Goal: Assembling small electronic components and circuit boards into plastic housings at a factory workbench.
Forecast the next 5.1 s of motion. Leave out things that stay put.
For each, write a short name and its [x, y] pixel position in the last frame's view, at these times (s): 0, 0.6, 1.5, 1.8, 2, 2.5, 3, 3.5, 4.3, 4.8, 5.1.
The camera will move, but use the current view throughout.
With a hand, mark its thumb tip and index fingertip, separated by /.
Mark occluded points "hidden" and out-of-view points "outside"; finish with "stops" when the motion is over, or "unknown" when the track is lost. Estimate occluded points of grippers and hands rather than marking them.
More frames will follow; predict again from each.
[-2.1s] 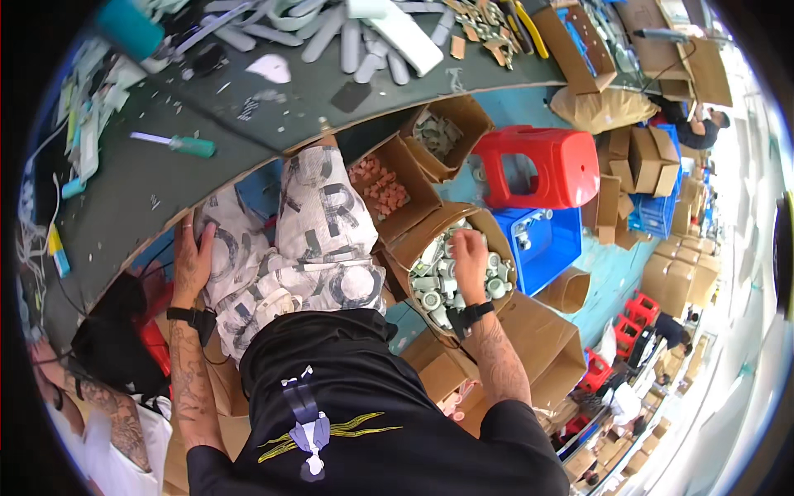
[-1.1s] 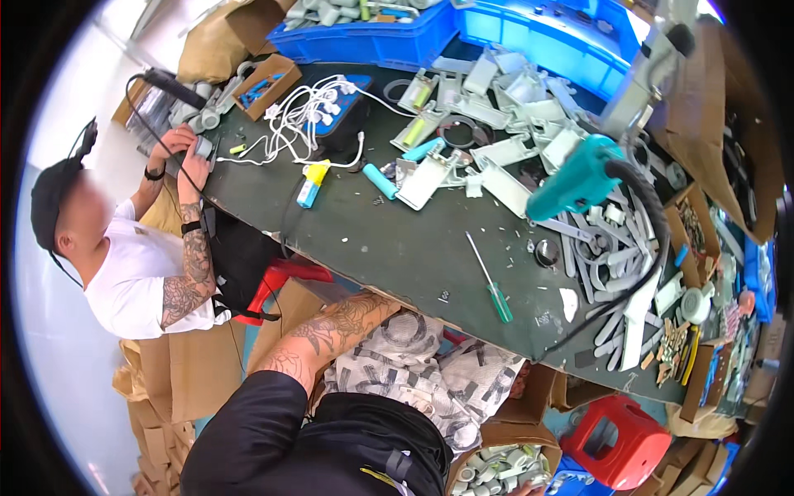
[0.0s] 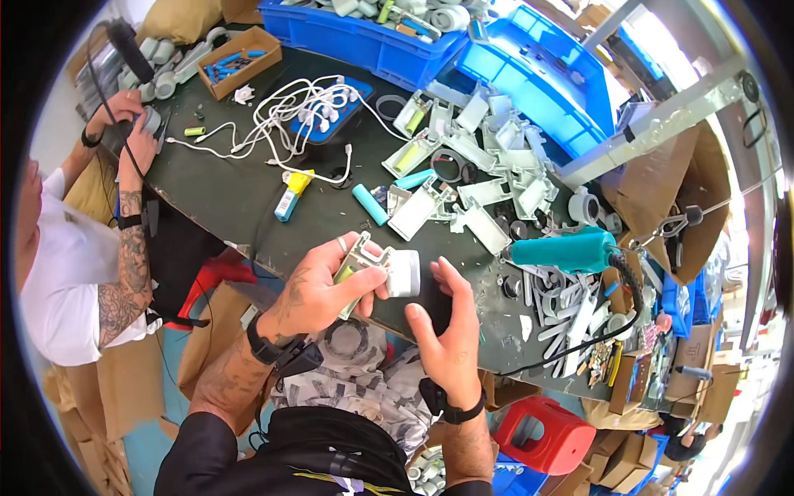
white mini fan with open handle and green battery: [390, 272] [423, 283] [428, 287] [435, 296] [415, 315] [417, 312] [436, 299] [443, 292] [433, 292] [429, 308] [387, 314]
left hand: [376, 272]/[381, 263] [395, 276]/[400, 263] [382, 271]/[380, 253] [386, 275]/[383, 256] [378, 284]/[365, 262] [372, 281]/[363, 260] [381, 275]/[382, 257] [377, 247]/[394, 251] [385, 272]/[380, 256] [386, 277]/[377, 261] [348, 295]/[336, 270]
right hand: [412, 306]/[443, 264] [416, 302]/[464, 251] [423, 309]/[477, 257] [425, 315]/[483, 265] [407, 341]/[456, 285] [410, 337]/[461, 282] [415, 319]/[469, 269] [425, 310]/[479, 267] [415, 311]/[471, 263] [412, 331]/[468, 276] [392, 346]/[428, 289]

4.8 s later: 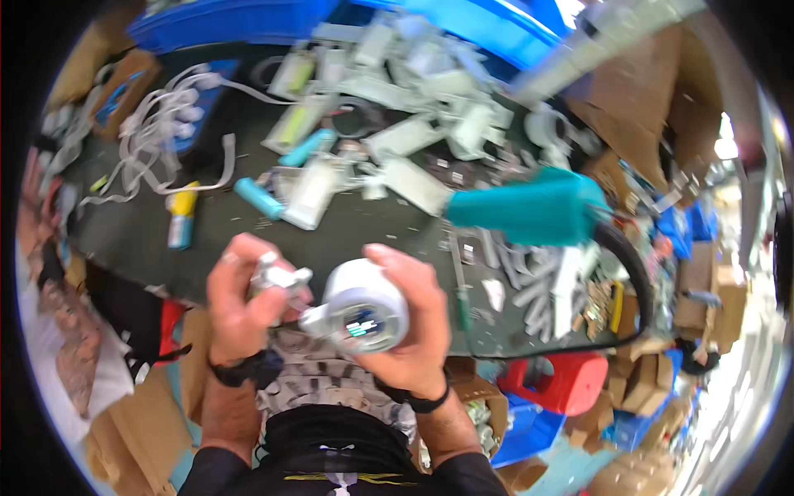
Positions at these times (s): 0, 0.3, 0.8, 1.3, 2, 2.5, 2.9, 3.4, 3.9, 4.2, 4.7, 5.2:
white mini fan with open handle and green battery: [344, 309] [294, 331] [296, 328] [318, 323] [322, 318] [331, 309] [340, 300] [338, 314] [347, 317] [349, 318] [357, 291] [366, 272]
left hand: [279, 288]/[272, 264] [239, 326]/[235, 289] [246, 326]/[241, 289] [261, 315]/[255, 285] [264, 309]/[260, 280] [266, 305]/[263, 279] [274, 305]/[269, 278] [272, 300]/[270, 279] [283, 299]/[282, 278] [284, 297]/[283, 282] [256, 271]/[295, 237] [270, 273]/[299, 226]
right hand: [334, 338]/[377, 259] [311, 367]/[316, 300] [312, 361]/[328, 288] [322, 349]/[346, 270] [327, 344]/[349, 267] [331, 339]/[352, 261] [343, 328]/[368, 258] [326, 345]/[365, 267] [324, 350]/[367, 261] [327, 345]/[367, 263] [339, 324]/[394, 236] [365, 295]/[414, 218]

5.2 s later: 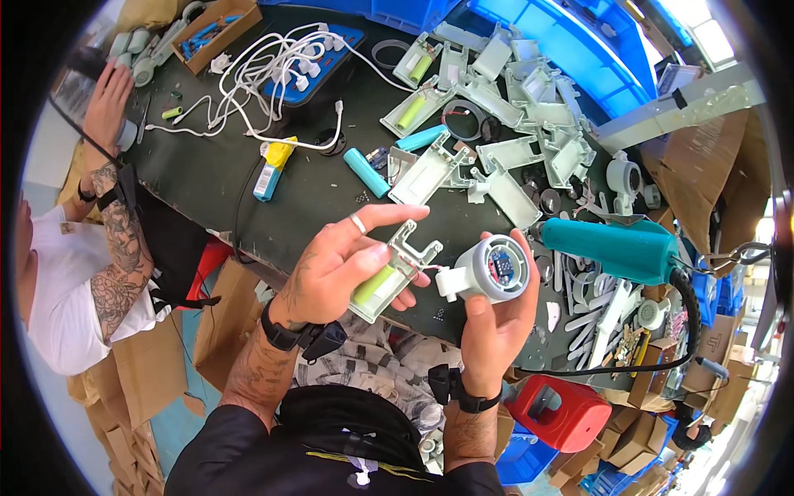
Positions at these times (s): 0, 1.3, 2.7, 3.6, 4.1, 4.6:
white mini fan with open handle and green battery: [471, 272] [464, 256] [457, 263] [438, 273] [436, 269] [429, 270]
left hand: [381, 248]/[416, 212] [375, 239]/[407, 208] [368, 236]/[395, 205] [362, 232]/[388, 202] [368, 257]/[395, 222] [370, 274]/[401, 252]
right hand: [470, 292]/[516, 235] [493, 283]/[515, 230] [507, 278]/[500, 239] [428, 305]/[503, 231] [437, 298]/[474, 233] [440, 309]/[465, 238]

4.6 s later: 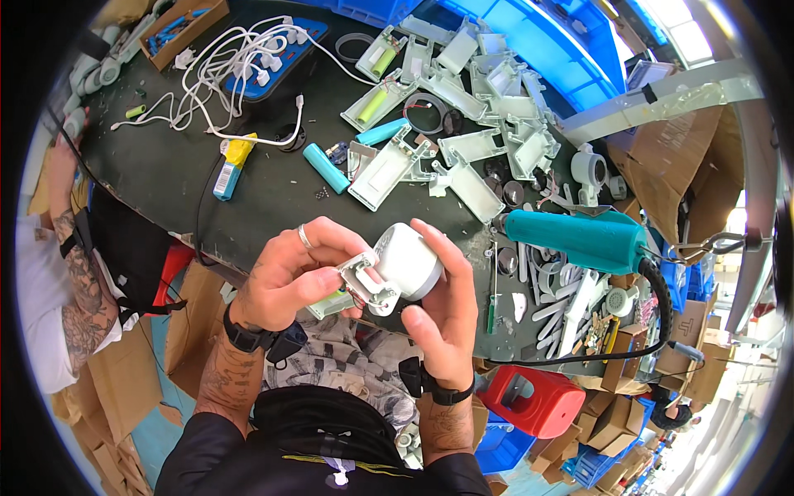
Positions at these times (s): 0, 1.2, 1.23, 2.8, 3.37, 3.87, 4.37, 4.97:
white mini fan with open handle and green battery: [391, 267] [394, 283] [395, 284] [392, 268] [394, 258] [393, 257] [210, 209] [194, 325]
left hand: [331, 273]/[362, 249] [316, 226]/[341, 221] [317, 227]/[342, 222] [320, 217]/[353, 203] [318, 215]/[354, 202] [305, 211]/[342, 200] [155, 206]/[171, 185] [183, 322]/[186, 326]
right hand: [404, 305]/[427, 233] [405, 309]/[432, 242] [408, 308]/[432, 242] [385, 318]/[436, 246] [395, 303]/[450, 238] [408, 294]/[441, 228] [361, 291]/[400, 234] [337, 282]/[356, 251]

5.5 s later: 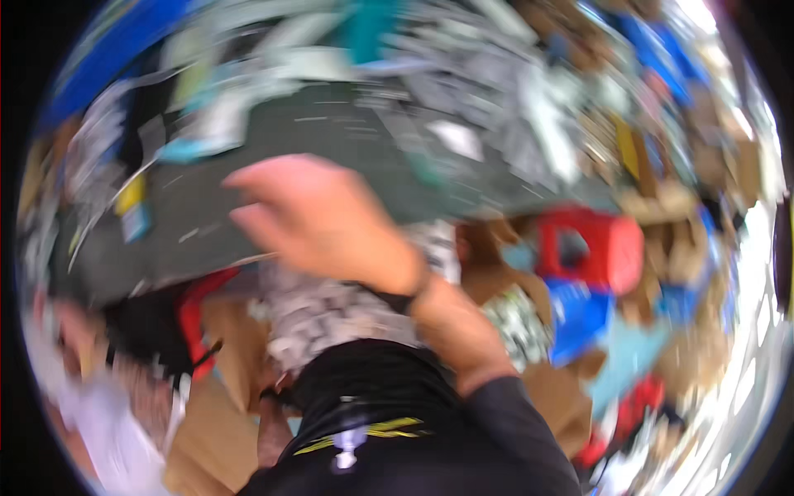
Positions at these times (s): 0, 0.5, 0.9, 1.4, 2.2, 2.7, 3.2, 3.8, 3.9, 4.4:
white mini fan with open handle and green battery: hidden hidden hidden hidden [536, 317] [426, 328] [262, 145] [275, 177] [279, 176] [286, 165]
left hand: [293, 350]/[286, 345] [299, 351]/[292, 344] [302, 340]/[297, 331] [238, 321]/[232, 319] [250, 288]/[253, 287] [363, 341]/[343, 246] [206, 187]/[207, 169] [210, 197]/[203, 182] [211, 197]/[204, 183] [221, 191]/[214, 177]
right hand: [248, 219]/[243, 187] [268, 196]/[251, 177] [268, 213]/[244, 189] [472, 292]/[469, 292] [548, 319]/[540, 311] [518, 331]/[396, 280] [268, 145]/[282, 81] [269, 232]/[283, 97] [270, 233]/[286, 98] [277, 208]/[294, 101]

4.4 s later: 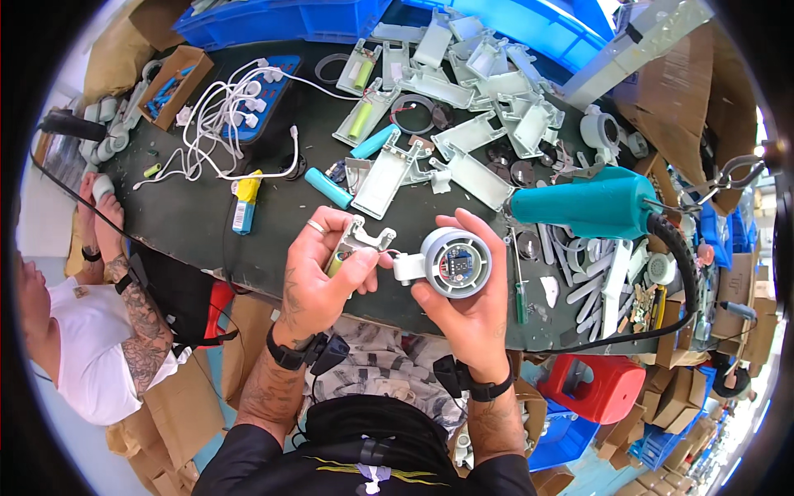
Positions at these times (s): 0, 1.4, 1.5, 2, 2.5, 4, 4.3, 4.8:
white mini fan with open handle and green battery: [434, 263] [444, 260] [442, 269] [402, 260] [404, 260] [391, 264] [384, 261] [387, 252]
left hand: [367, 251]/[359, 230] [366, 253]/[383, 207] [372, 266]/[384, 219] [380, 286]/[392, 235] [379, 283]/[391, 231] [355, 276]/[360, 269] [369, 280]/[365, 276] [364, 264]/[366, 248]
right hand: [411, 293]/[461, 213] [440, 276]/[484, 214] [442, 281]/[478, 224] [398, 273]/[408, 261] [404, 269]/[407, 268] [384, 278]/[390, 254] [387, 277]/[390, 258] [392, 270]/[394, 264]

